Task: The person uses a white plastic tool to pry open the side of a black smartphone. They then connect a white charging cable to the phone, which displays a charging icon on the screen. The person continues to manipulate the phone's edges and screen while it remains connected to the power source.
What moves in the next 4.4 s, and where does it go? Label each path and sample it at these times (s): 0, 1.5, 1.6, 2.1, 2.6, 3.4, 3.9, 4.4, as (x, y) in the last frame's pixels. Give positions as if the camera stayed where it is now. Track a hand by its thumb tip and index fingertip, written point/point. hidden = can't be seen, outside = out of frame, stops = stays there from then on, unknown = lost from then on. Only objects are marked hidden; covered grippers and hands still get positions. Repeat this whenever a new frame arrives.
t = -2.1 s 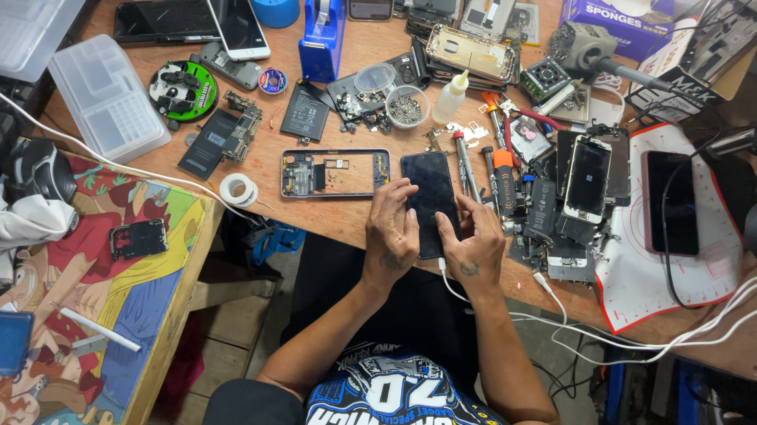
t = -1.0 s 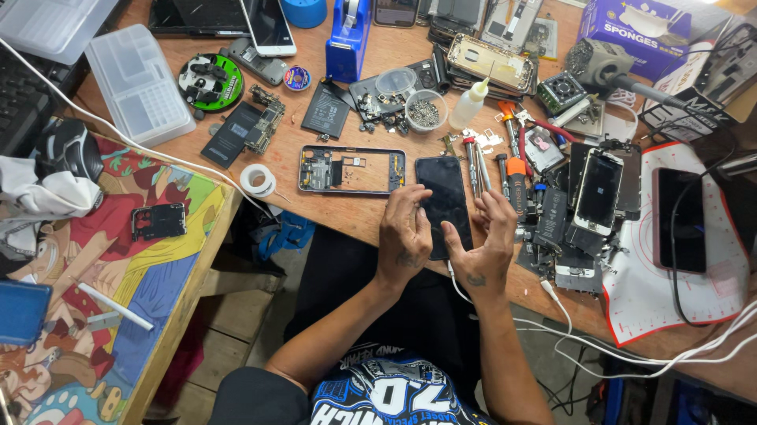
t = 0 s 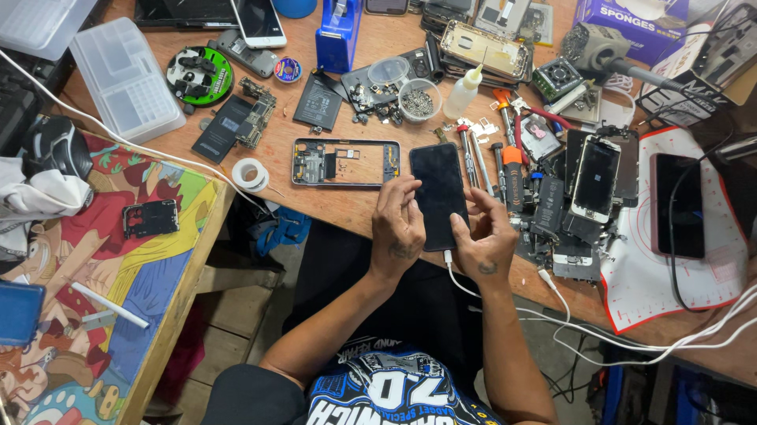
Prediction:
black smartphone with exposed back: (440, 197) (450, 184) stops
left hand: (411, 200)/(417, 183) (430, 206)/(423, 177) stops

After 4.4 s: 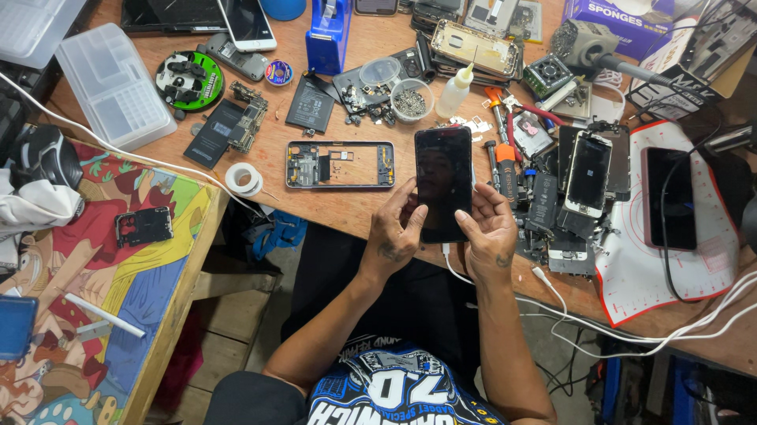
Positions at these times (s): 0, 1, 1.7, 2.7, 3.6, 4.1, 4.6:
black smartphone with exposed back: (445, 185) (443, 184) (442, 183) (426, 196) (435, 205) stops
left hand: (425, 207)/(419, 178) (424, 206)/(419, 177) (432, 202)/(416, 175) (418, 201)/(437, 210) (432, 205)/(438, 197) (437, 207)/(437, 201) (438, 225)/(441, 185)
right hand: (456, 214)/(476, 185) (457, 213)/(475, 185) (455, 212)/(476, 185) (419, 240)/(439, 205) (430, 234)/(459, 196) (427, 236)/(455, 198) (423, 253)/(452, 199)

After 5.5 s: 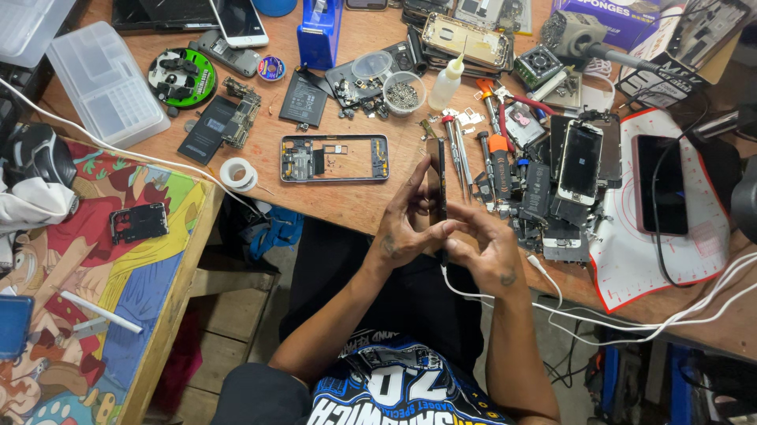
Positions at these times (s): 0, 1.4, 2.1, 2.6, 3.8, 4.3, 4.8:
right hand: (450, 240)/(450, 205) (461, 195)/(457, 198) stops

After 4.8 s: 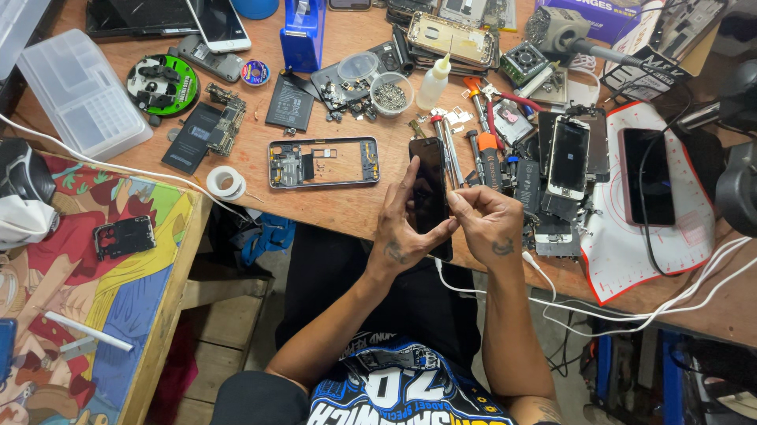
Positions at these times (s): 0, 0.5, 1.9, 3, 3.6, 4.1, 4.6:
left hand: (458, 226)/(414, 156) (440, 217)/(404, 160) (435, 209)/(394, 156) (441, 213)/(401, 154) (446, 214)/(404, 154) (453, 219)/(410, 155) (453, 207)/(412, 154)
right hand: (453, 193)/(450, 198) (479, 183)/(473, 181) (443, 217)/(442, 208) (440, 226)/(441, 215) (439, 223)/(444, 220) (443, 219)/(444, 217) (461, 212)/(450, 204)

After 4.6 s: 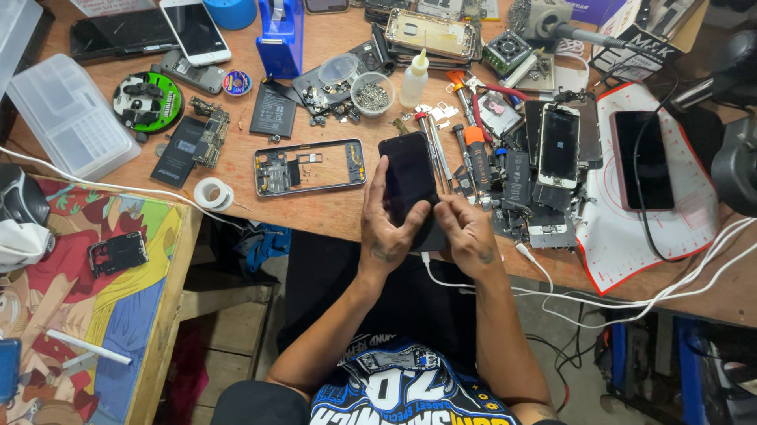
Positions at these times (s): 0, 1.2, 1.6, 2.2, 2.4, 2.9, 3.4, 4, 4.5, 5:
black smartphone with exposed back: (414, 191) (400, 187) (393, 188) (386, 194) stops
slim white pry tool: (439, 148) (439, 148) (439, 149) (455, 184) stops
left hand: (428, 205)/(383, 154) (386, 192)/(385, 173) (378, 188)/(384, 172) (409, 210)/(386, 158) (409, 208)/(389, 160) stops
right hand: (439, 209)/(430, 202) (444, 172)/(450, 161) (445, 161)/(454, 147) (433, 190)/(440, 181) stops

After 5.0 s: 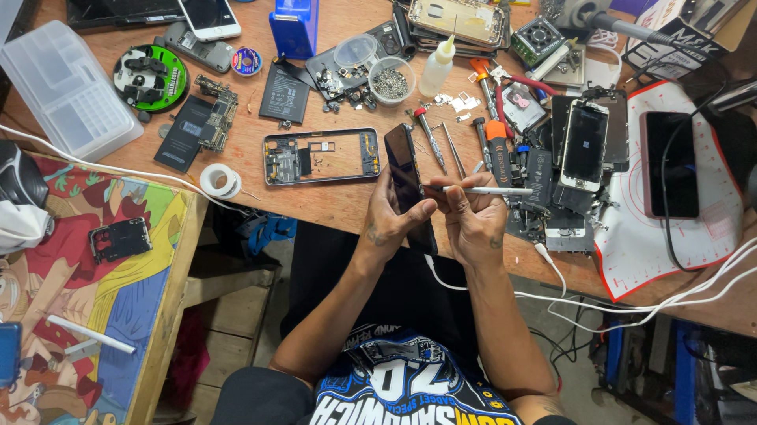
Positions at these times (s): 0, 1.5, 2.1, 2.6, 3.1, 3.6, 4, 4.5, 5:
slim white pry tool: (480, 190) (481, 185) (484, 188) (491, 203) (487, 213) (486, 214) (486, 208) (486, 211) (486, 216)
right hand: (457, 191)/(461, 181) (456, 187)/(463, 181) (456, 188)/(467, 180) (450, 196)/(470, 189) (447, 199)/(468, 197) (447, 202)/(467, 198) (451, 202)/(468, 195) (451, 204)/(467, 196) (446, 205)/(467, 202)

